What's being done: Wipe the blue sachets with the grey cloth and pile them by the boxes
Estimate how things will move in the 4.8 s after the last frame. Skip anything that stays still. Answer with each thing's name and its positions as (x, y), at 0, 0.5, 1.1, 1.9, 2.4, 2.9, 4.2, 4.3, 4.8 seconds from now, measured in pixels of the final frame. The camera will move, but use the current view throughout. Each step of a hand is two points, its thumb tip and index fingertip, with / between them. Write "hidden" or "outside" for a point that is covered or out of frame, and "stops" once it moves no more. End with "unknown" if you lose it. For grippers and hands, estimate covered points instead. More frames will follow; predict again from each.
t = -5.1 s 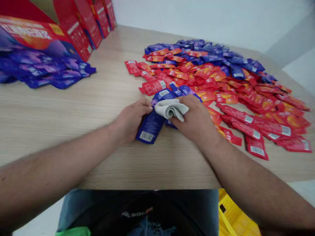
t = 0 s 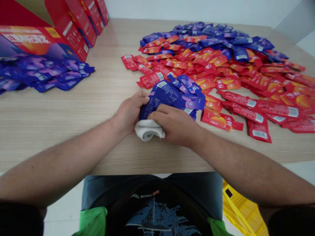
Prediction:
rolled grey cloth: (149, 130) (170, 94) (176, 95) (171, 104) (178, 92) (204, 70) (165, 105) (161, 118) (164, 112)
blue sachet: (149, 109) (151, 114) (104, 85) hidden hidden hidden hidden hidden hidden
blue sachet: (167, 92) (167, 92) (167, 92) (167, 92) (170, 88) (173, 84) (161, 113) (160, 100) (159, 106)
left hand: (149, 101)/(147, 100) (150, 101)/(148, 99) (97, 75)/(92, 78) (18, 101)/(22, 101) (87, 92)/(88, 88) (162, 92)/(174, 85) (161, 101)/(156, 103) (159, 100)/(153, 102) (156, 99)/(151, 100)
right hand: (154, 125)/(150, 120) (165, 101)/(166, 96) (172, 100)/(172, 94) (169, 107)/(166, 101) (171, 94)/(173, 91) (192, 70)/(192, 62) (165, 109)/(165, 104) (164, 117)/(161, 112) (165, 113)/(161, 108)

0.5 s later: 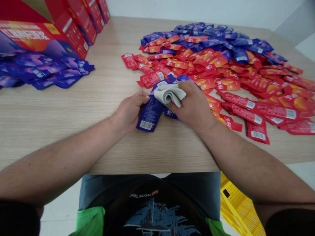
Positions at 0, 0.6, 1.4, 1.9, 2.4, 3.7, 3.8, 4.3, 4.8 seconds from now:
rolled grey cloth: (169, 94) (176, 95) (170, 104) (177, 92) (203, 70) (164, 104) (160, 118) (163, 111) (163, 110)
blue sachet: (151, 114) (103, 84) hidden hidden hidden hidden hidden hidden hidden
blue sachet: (165, 91) (165, 91) (165, 91) (168, 88) (172, 84) (160, 113) (160, 100) (159, 106) (156, 105)
left hand: (149, 100)/(147, 98) (96, 74)/(90, 77) (15, 100)/(19, 100) (85, 91)/(86, 88) (161, 92)/(173, 85) (160, 101)/(155, 103) (158, 100)/(152, 102) (155, 99)/(150, 100) (153, 97)/(149, 97)
right hand: (164, 101)/(166, 96) (172, 100)/(171, 94) (168, 106)/(165, 101) (170, 94)/(172, 91) (191, 70)/(191, 62) (164, 109)/(164, 104) (164, 117)/(160, 112) (165, 113)/(160, 108) (163, 114)/(160, 110)

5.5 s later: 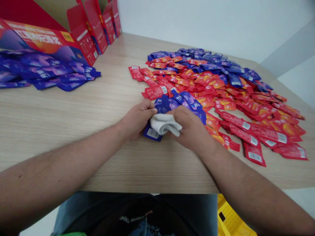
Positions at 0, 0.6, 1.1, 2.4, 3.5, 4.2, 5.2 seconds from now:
rolled grey cloth: (165, 125) (173, 114) (166, 123) (181, 110) (165, 129) (169, 120) (175, 113)
blue sachet: (156, 123) (158, 122) (156, 124) (156, 110) (162, 114) (164, 117) (161, 123)
left hand: (159, 113)/(154, 112) (160, 113)/(155, 111) (162, 114)/(156, 113) (156, 100)/(157, 103) (160, 110)/(158, 112) (162, 112)/(157, 113) (162, 115)/(156, 114)
right hand: (166, 127)/(163, 122) (168, 120)/(167, 115) (166, 123)/(167, 117) (170, 114)/(170, 106) (167, 127)/(166, 122) (169, 123)/(168, 117) (171, 119)/(171, 114)

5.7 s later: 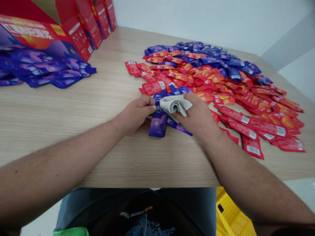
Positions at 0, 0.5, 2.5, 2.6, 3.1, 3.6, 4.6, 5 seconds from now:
rolled grey cloth: (175, 105) (162, 126) (160, 131) (163, 122) (167, 115) (163, 123) (170, 111) (164, 119)
blue sachet: (159, 118) (158, 113) hidden (158, 103) (155, 108) (154, 105) (159, 109) (159, 107)
right hand: (168, 113)/(170, 109) (165, 123)/(162, 117) (163, 126)/(160, 121) (164, 125)/(161, 120) (164, 121)/(164, 116) (162, 127)/(160, 122) (168, 115)/(166, 108) (163, 123)/(160, 117)

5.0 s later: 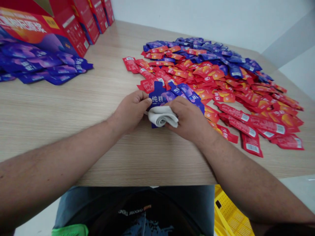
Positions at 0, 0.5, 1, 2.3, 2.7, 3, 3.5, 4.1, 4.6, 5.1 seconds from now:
rolled grey cloth: (162, 117) (157, 128) (157, 128) (177, 100) (163, 117) (162, 117) (163, 115) (174, 103) (169, 106) (166, 112)
blue sachet: (157, 105) (158, 104) (156, 102) (160, 118) (158, 111) (158, 102) (156, 95) (158, 119) (156, 124) (156, 112)
left hand: (153, 103)/(150, 104) (153, 104)/(150, 104) (152, 101)/(149, 101) (159, 111)/(153, 111) (156, 107)/(151, 105) (152, 103)/(147, 102) (149, 99)/(146, 98) (157, 109)/(152, 109) (160, 111)/(157, 112) (154, 105)/(149, 103)
right hand: (161, 121)/(159, 115) (160, 125)/(157, 119) (160, 125)/(157, 120) (165, 108)/(167, 100) (162, 121)/(161, 117) (160, 122)/(158, 115) (160, 120)/(159, 114) (167, 108)/(171, 103) (166, 111)/(170, 105) (162, 118)/(163, 112)

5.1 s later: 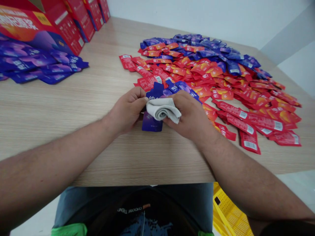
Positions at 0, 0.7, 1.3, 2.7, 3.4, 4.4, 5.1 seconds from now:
rolled grey cloth: (163, 110) (168, 105) (169, 102) (172, 105) (186, 87) (170, 111) (182, 98)
blue sachet: (154, 110) (151, 117) (149, 113) hidden hidden hidden hidden
left hand: (151, 103)/(145, 101) (152, 105)/(148, 104) (149, 103)/(146, 101) outside (155, 104)/(148, 98) (150, 92)/(145, 92) (152, 97)/(147, 99)
right hand: (159, 116)/(160, 110) (163, 111)/(162, 104) (168, 107)/(168, 101) (168, 107)/(169, 105) (179, 90)/(181, 83) (162, 117)/(163, 107) (168, 100)/(169, 94)

